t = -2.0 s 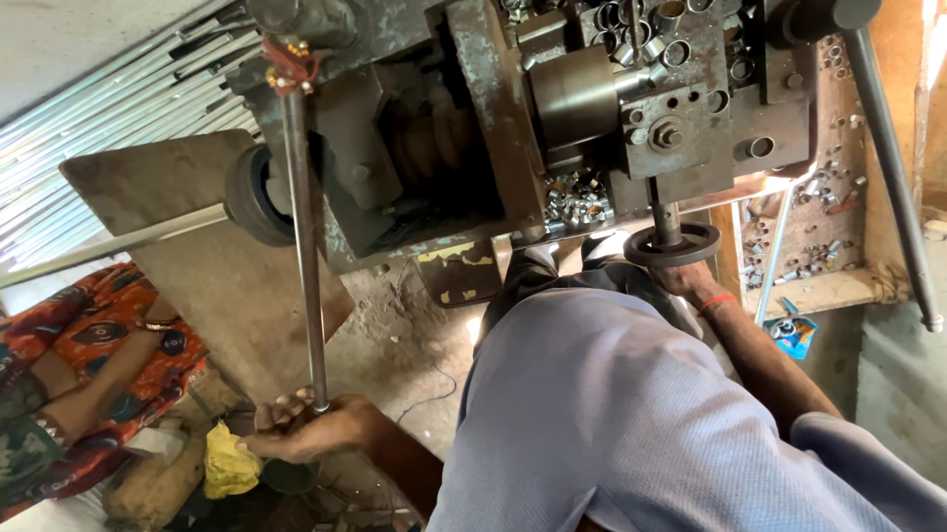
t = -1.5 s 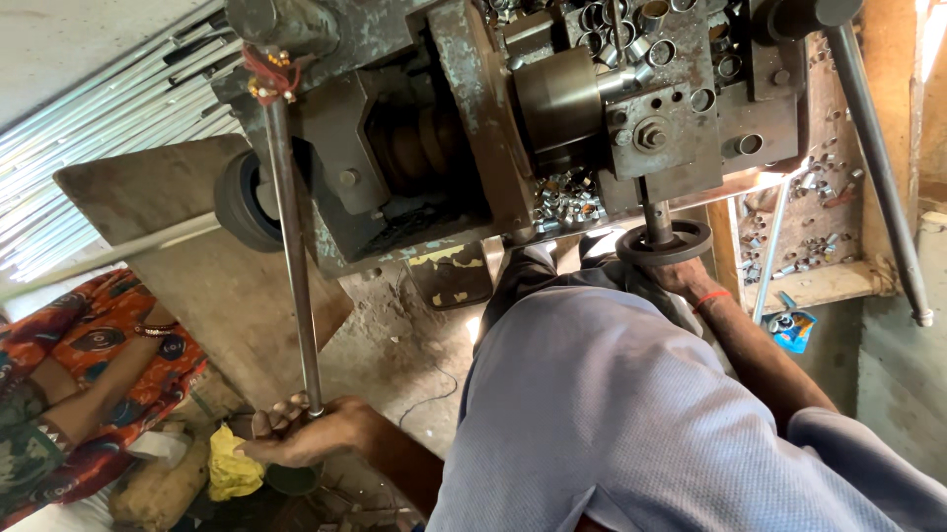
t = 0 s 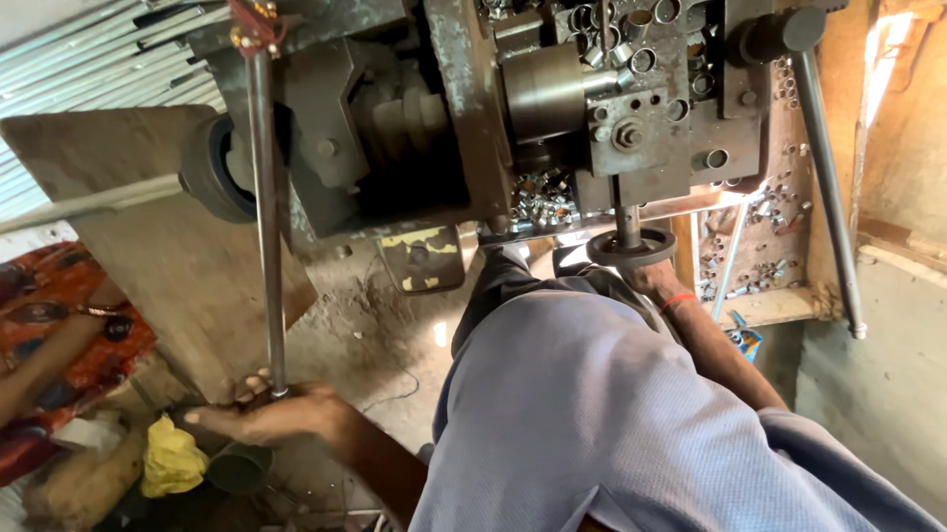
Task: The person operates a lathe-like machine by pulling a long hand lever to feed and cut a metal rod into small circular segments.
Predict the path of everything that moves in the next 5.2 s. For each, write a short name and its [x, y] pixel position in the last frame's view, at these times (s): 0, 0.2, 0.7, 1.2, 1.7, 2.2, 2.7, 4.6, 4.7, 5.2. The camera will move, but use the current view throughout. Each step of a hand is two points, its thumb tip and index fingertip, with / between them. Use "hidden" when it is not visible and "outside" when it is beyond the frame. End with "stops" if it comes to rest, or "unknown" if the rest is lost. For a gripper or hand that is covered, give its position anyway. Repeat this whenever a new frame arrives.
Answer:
long steel lever with red thread: [268, 222] [288, 225] [315, 221] [328, 225] [291, 222] [271, 218] [279, 225] [279, 211] [266, 237] [255, 228]
dark metal lever with round hub: [829, 189] [829, 189] [826, 125] [899, 35] [852, 69] [824, 93] [800, 136] [815, 82] [811, 168] [826, 175]
left hand: [191, 421]/[229, 400] [248, 420]/[281, 391] [304, 407]/[340, 375] [347, 399]/[375, 371] [280, 410]/[320, 371] [258, 403]/[303, 378] [288, 388]/[284, 382] [303, 350]/[306, 338] [258, 384]/[277, 367] [213, 423]/[237, 405]
right hand: [614, 258]/[610, 249] [634, 272]/[651, 276] [852, 198]/[897, 196] [924, 73]/outside [891, 130]/[910, 149] [842, 177]/[848, 199] [792, 210]/[793, 239] [751, 136]/[775, 124] [745, 165]/[768, 157] [626, 269]/[632, 246]

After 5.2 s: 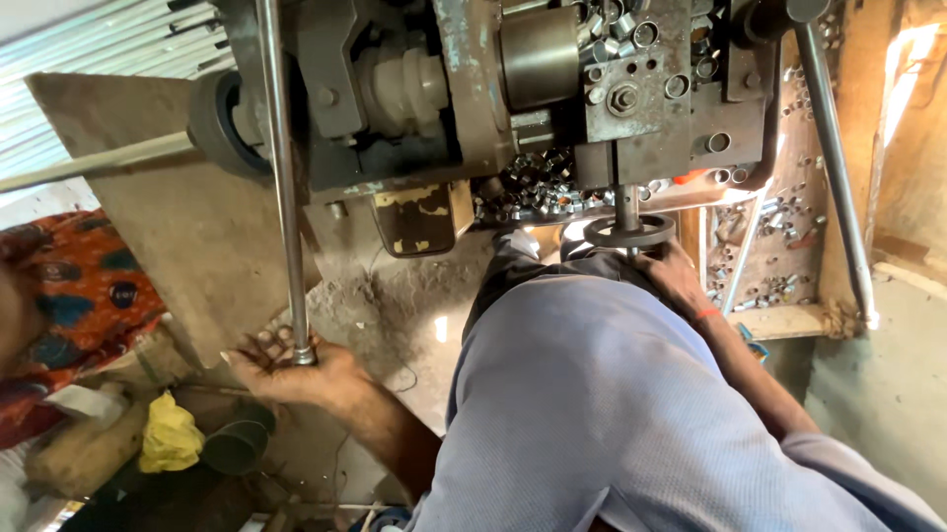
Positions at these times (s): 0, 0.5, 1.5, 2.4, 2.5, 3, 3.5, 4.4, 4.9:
long steel lever with red thread: [283, 174] [308, 189] [291, 188] [283, 196] [281, 196] [266, 196] [261, 197] [258, 188] [261, 188]
black handwheel: [629, 231] [634, 239] [644, 245] [640, 248] [639, 248] [637, 245] stops
left hand: [223, 357]/[247, 343] [269, 360]/[287, 350] [207, 350]/[228, 342] [197, 356]/[208, 339] [196, 354]/[211, 340] [170, 355]/[191, 343] [165, 347]/[186, 342] [157, 346]/[182, 340] [160, 349]/[179, 336]
right hand: [639, 259]/[645, 238] [587, 243]/[596, 232] [596, 248]/[609, 238] [593, 247]/[604, 241] [593, 245]/[604, 239] [593, 242]/[599, 234] [578, 256]/[587, 260] [578, 246]/[587, 256] [568, 255]/[576, 275]

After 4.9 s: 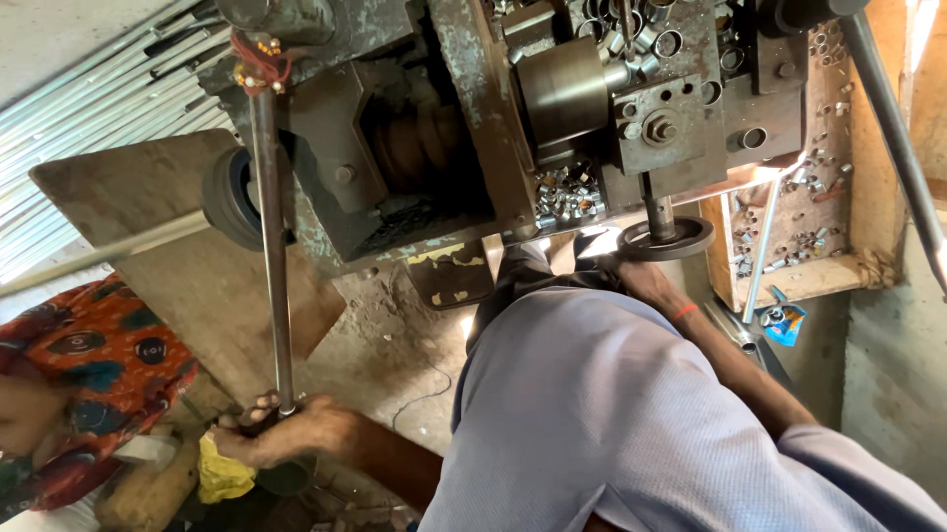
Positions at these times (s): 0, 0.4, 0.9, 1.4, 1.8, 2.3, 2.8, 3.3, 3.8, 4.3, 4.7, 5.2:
left hand: [212, 440]/[227, 418] [214, 439]/[228, 418] [213, 438]/[235, 420] [216, 431]/[220, 409] [220, 428]/[237, 409] [219, 430]/[234, 408] [217, 430]/[237, 415] [214, 430]/[233, 413] [217, 434]/[229, 416] [248, 431]/[255, 416] [308, 415]/[239, 416] [207, 440]/[220, 419]
right hand: [599, 258]/[608, 275] [700, 257]/[692, 265] [649, 267]/[641, 279] [736, 231]/[682, 253] [752, 217]/[709, 255] [755, 212]/[718, 254] [748, 208]/[715, 251] [748, 208]/[713, 249] [688, 247]/[682, 252] [677, 248]/[675, 242] [607, 255]/[611, 260] [630, 257]/[627, 258]

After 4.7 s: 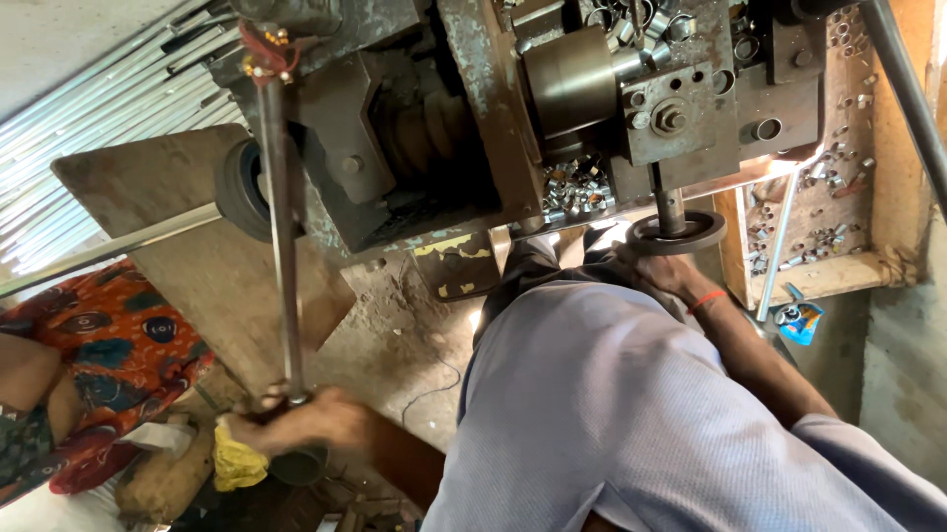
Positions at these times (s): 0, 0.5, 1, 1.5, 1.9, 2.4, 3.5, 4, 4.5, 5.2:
left hand: [317, 407]/[249, 407] [218, 430]/[231, 410] [218, 428]/[236, 411] [220, 427]/[237, 408] [219, 425]/[240, 411] [232, 425]/[244, 411] [217, 432]/[225, 410] [220, 429]/[229, 408] [221, 426]/[237, 410] [234, 424]/[252, 415]
right hand: [618, 253]/[622, 259] [641, 255]/[638, 256] [753, 217]/[712, 264] [756, 210]/[719, 256] [630, 253]/[629, 248] [653, 256]/[650, 251] [748, 227]/[702, 236] [754, 217]/[725, 253] [638, 258]/[636, 256] [672, 239]/[670, 232]

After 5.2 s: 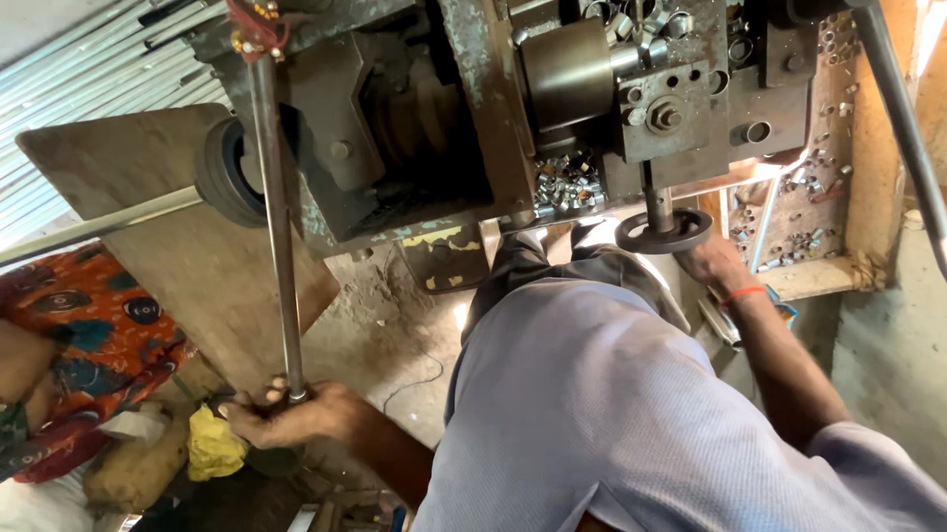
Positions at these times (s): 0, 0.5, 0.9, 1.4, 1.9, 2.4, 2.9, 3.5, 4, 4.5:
left hand: [221, 413]/[239, 404] [207, 415]/[218, 400] [206, 416]/[224, 399] [206, 416]/[224, 400] [206, 414]/[220, 400] [231, 416]/[230, 402] [201, 413]/[223, 400] [202, 414]/[217, 398] [209, 411]/[225, 393] [202, 418]/[218, 403]
right hand: [663, 235]/[661, 228] [652, 245]/[645, 236] [742, 217]/[690, 236] [751, 208]/[719, 229] [676, 240]/[678, 244] [655, 243]/[640, 231] [641, 254]/[633, 249] [750, 215]/[713, 247] [645, 247]/[646, 256] [626, 269]/[635, 281]

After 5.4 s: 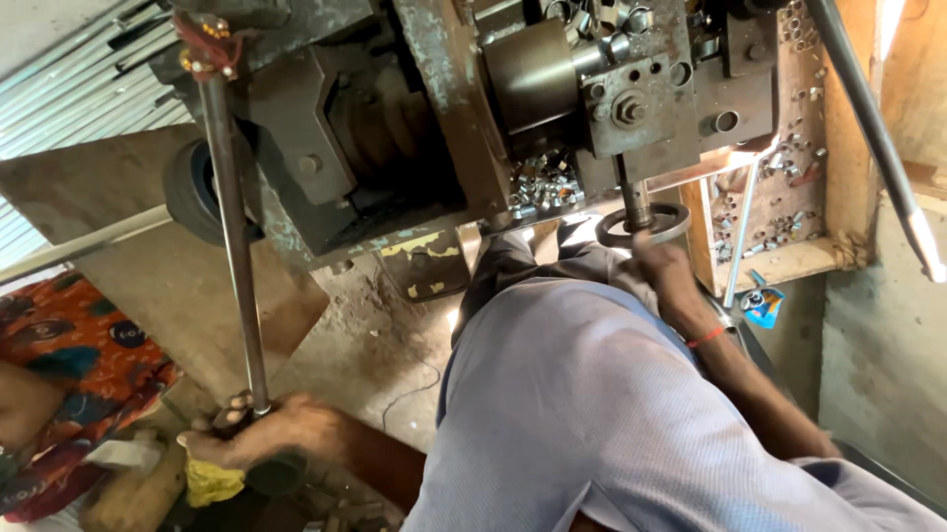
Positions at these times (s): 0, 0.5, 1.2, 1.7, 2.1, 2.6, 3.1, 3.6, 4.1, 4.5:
left hand: [182, 444]/[202, 420] [185, 437]/[200, 411] [186, 435]/[205, 414] [201, 434]/[206, 411] [188, 432]/[205, 412] [188, 432]/[211, 413] [190, 433]/[203, 409] [189, 432]/[203, 409] stops
right hand: [635, 231]/[630, 260] [720, 207]/[692, 249] [676, 237]/[668, 238] [630, 244]/[620, 230] [643, 234]/[642, 226] [719, 205]/[688, 236] [694, 219]/[675, 261] [655, 263]/[638, 272] [615, 261]/[603, 259] [614, 249]/[610, 256]

